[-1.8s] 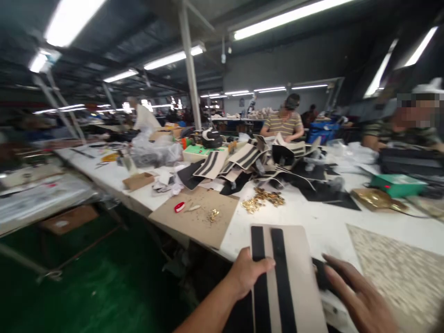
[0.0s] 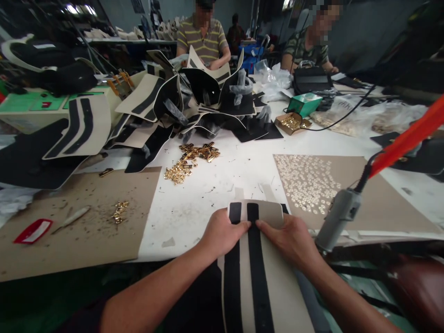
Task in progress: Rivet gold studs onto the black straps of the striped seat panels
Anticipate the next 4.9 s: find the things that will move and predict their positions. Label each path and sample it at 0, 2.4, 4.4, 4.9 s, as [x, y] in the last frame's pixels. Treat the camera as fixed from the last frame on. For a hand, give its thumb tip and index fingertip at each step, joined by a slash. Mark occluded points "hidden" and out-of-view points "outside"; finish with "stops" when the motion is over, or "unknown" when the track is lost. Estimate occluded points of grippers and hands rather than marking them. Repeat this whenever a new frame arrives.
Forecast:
beige panel with black straps: [260, 273] [254, 263] [262, 276] [259, 270]
right hand: [258, 220]/[259, 222] [416, 244]/[395, 233] [251, 214]/[252, 220] unknown

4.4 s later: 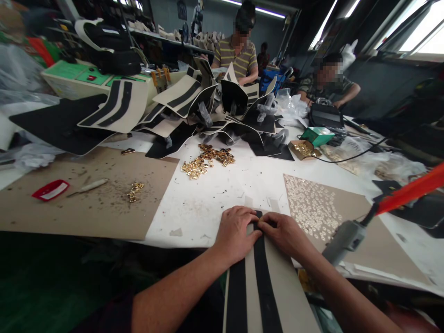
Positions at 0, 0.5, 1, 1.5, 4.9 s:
beige panel with black straps: [260, 282] [257, 276] [255, 271] [261, 281] [192, 273]

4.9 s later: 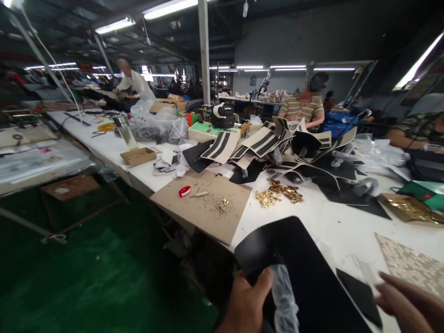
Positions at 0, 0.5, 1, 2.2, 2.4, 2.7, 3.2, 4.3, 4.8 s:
beige panel with black straps: [295, 277] [272, 270] [253, 264] [297, 251] [297, 250] [297, 252] [297, 253] outside outside
gold stud: hidden [222, 205] [284, 209] [349, 267] [347, 269] [346, 269] [348, 270] hidden [358, 274]

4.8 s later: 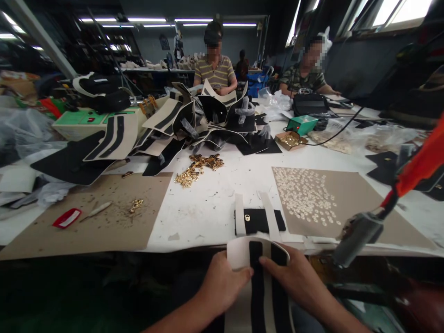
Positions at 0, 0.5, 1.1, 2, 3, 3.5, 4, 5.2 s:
beige panel with black straps: [258, 291] [250, 261] [250, 257] [253, 262] [251, 257] [248, 264] [247, 251] [250, 255]
grey electric screwdriver: [357, 239] [357, 239] [357, 239] [357, 239] [357, 239] [357, 239] [357, 239] [369, 237]
left hand: [252, 269]/[256, 261] [245, 217]/[246, 218] [243, 216]/[246, 217] [245, 219]/[249, 212] [244, 225]/[245, 216] [247, 226]/[245, 216] [245, 227]/[244, 217] [244, 221]/[247, 214]
right hand: [260, 254]/[256, 247] [253, 213]/[252, 213] [252, 211]/[252, 213] [252, 212]/[252, 207] [306, 219]/[307, 225] [245, 216]/[248, 223] [246, 216]/[250, 222] [345, 230]/[347, 239]

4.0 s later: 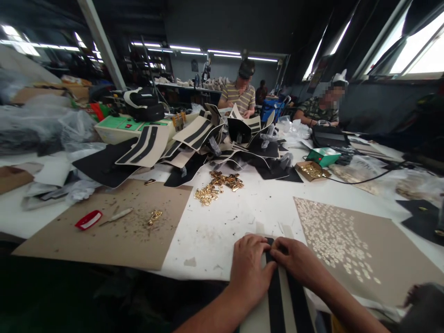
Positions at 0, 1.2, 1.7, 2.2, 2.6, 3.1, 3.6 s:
beige panel with black straps: [276, 296] [279, 301] [280, 314] [278, 314] [278, 310] [280, 283] [282, 262]
grey electric screwdriver: [427, 310] [428, 308] [332, 226] [321, 226] [314, 227] [284, 220] [352, 233]
right hand: [274, 250]/[277, 258] [399, 295]/[399, 305] [296, 227]/[294, 224] [283, 227]/[286, 232] [276, 232]/[281, 237] [271, 230]/[277, 228] [336, 230]/[320, 223]

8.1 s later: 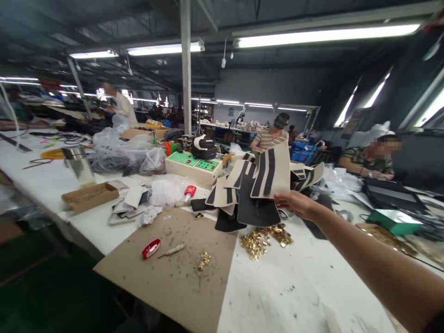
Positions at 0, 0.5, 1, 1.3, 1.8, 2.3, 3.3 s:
beige panel with black straps: [271, 172] [268, 246] outside outside outside outside outside
gold stud: hidden hidden hidden hidden [212, 264] outside outside

